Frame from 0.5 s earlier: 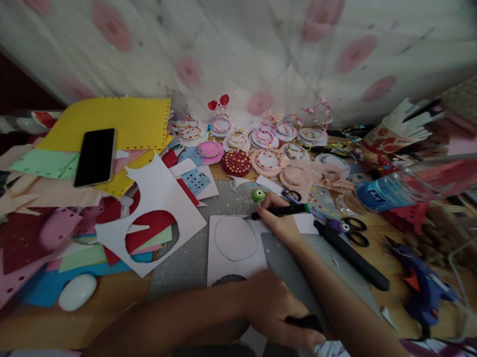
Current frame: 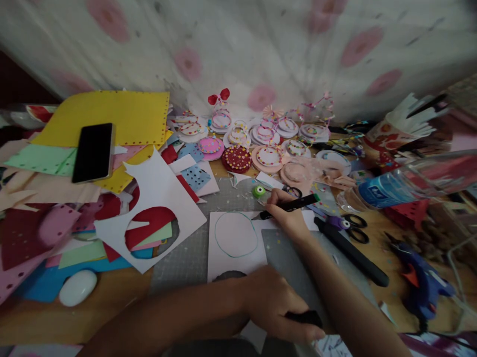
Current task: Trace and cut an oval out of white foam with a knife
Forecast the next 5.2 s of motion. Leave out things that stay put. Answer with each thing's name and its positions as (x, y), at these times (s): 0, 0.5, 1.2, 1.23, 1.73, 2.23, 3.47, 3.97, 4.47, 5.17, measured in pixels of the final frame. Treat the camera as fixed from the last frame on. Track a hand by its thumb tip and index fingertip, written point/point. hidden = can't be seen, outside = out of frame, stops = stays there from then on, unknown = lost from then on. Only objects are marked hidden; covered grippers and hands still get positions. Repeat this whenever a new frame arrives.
black marker with green band: (288, 206) (287, 207) (284, 209) (284, 209) (282, 211) (281, 215) (262, 232) (269, 226) (273, 220) (276, 215)
right hand: (264, 204)/(275, 211) (263, 206)/(277, 210) (264, 212)/(275, 214) (264, 212)/(275, 214) (264, 215)/(274, 217) (261, 220)/(273, 221) (244, 239)/(258, 238) (254, 235)/(264, 233) (259, 227)/(270, 225) (261, 220)/(272, 220)

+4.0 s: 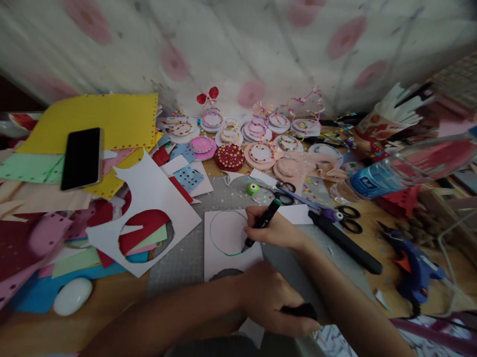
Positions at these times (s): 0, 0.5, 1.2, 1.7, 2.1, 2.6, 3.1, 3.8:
black marker with green band: (262, 222) (267, 217) (269, 211) (271, 207) (274, 203) (276, 201) (269, 203) (384, 300)
black marker cap: (300, 310) (301, 310) (301, 311) (301, 312) (301, 311) (300, 311) (300, 310) (234, 289)
left hand: (320, 339)/(281, 314) (320, 336)/(281, 314) (317, 335)/(279, 312) (319, 338)/(280, 315) (318, 337)/(280, 314) (319, 339)/(280, 313) (318, 336)/(280, 312) (247, 298)/(232, 306)
right hand: (248, 232)/(258, 229) (254, 224)/(264, 222) (255, 217)/(266, 216) (256, 213)/(268, 213) (258, 207)/(269, 207) (257, 200)/(270, 204) (249, 196)/(260, 203) (368, 256)/(342, 280)

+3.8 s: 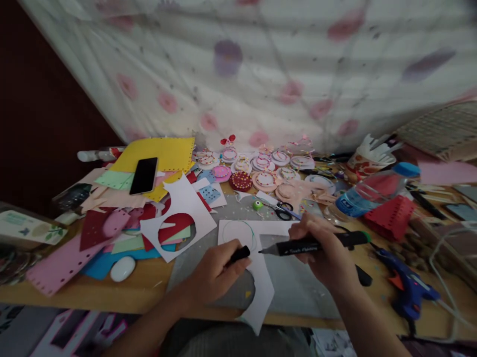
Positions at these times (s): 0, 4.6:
black marker with green band: (317, 244) (365, 251)
long black craft knife: (356, 272) (243, 250)
left hand: (248, 259)/(238, 268) (219, 236)/(214, 234)
right hand: (306, 219)/(300, 240) (247, 266)/(242, 239)

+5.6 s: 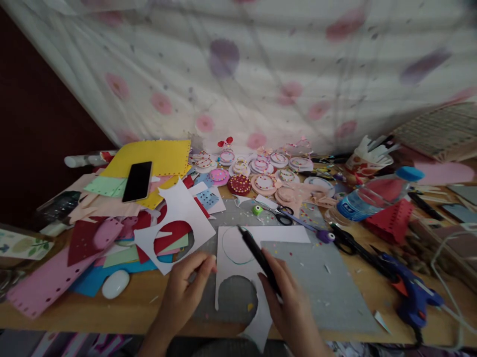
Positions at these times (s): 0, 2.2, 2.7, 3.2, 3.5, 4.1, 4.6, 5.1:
long black craft knife: (261, 261) (295, 270) (304, 264) (290, 228) (283, 209) (280, 218) (285, 230) (285, 236)
right hand: (264, 275)/(262, 249) (294, 287)/(293, 265) (305, 278)/(309, 249) unknown

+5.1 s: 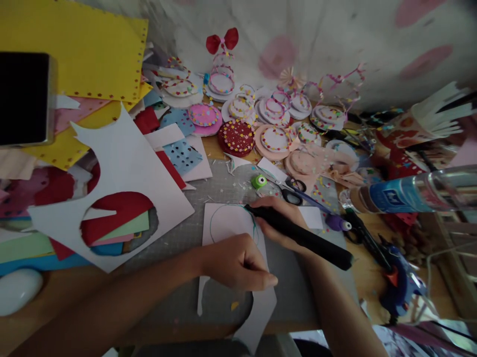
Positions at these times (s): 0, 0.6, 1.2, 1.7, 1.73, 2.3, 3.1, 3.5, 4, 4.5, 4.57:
long black craft knife: (300, 236) (301, 239) (302, 238) (305, 236) (305, 236) (308, 236) (313, 238) (315, 237) (302, 248) (290, 256) (291, 258)
left hand: (276, 286)/(238, 271) (275, 288)/(238, 272) (274, 287)/(239, 272) (274, 288)/(239, 273) (274, 287)/(239, 273) (272, 286)/(238, 271) (272, 287)/(237, 271) (272, 288)/(238, 272) (264, 260)/(239, 263) (242, 285)/(243, 211) (242, 281)/(243, 210)
right hand: (259, 219)/(252, 209) (257, 220)/(249, 212) (256, 222)/(249, 213) (257, 218)/(251, 213) (257, 218)/(251, 213) (260, 217)/(254, 212) (265, 219)/(260, 217) (267, 221)/(262, 219) (262, 228)/(260, 223) (256, 235)/(257, 229) (256, 234)/(258, 230)

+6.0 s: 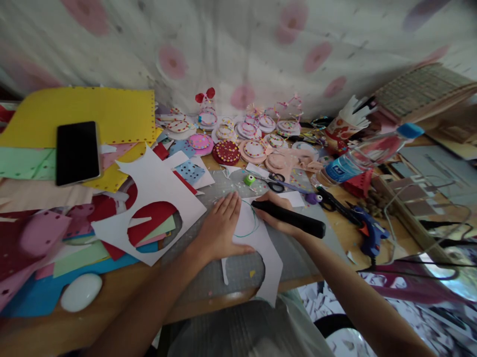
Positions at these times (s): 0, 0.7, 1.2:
long black craft knife: (289, 217) (286, 226) (281, 240)
right hand: (259, 210)/(258, 205) (258, 215)/(261, 216) (256, 220)/(260, 223)

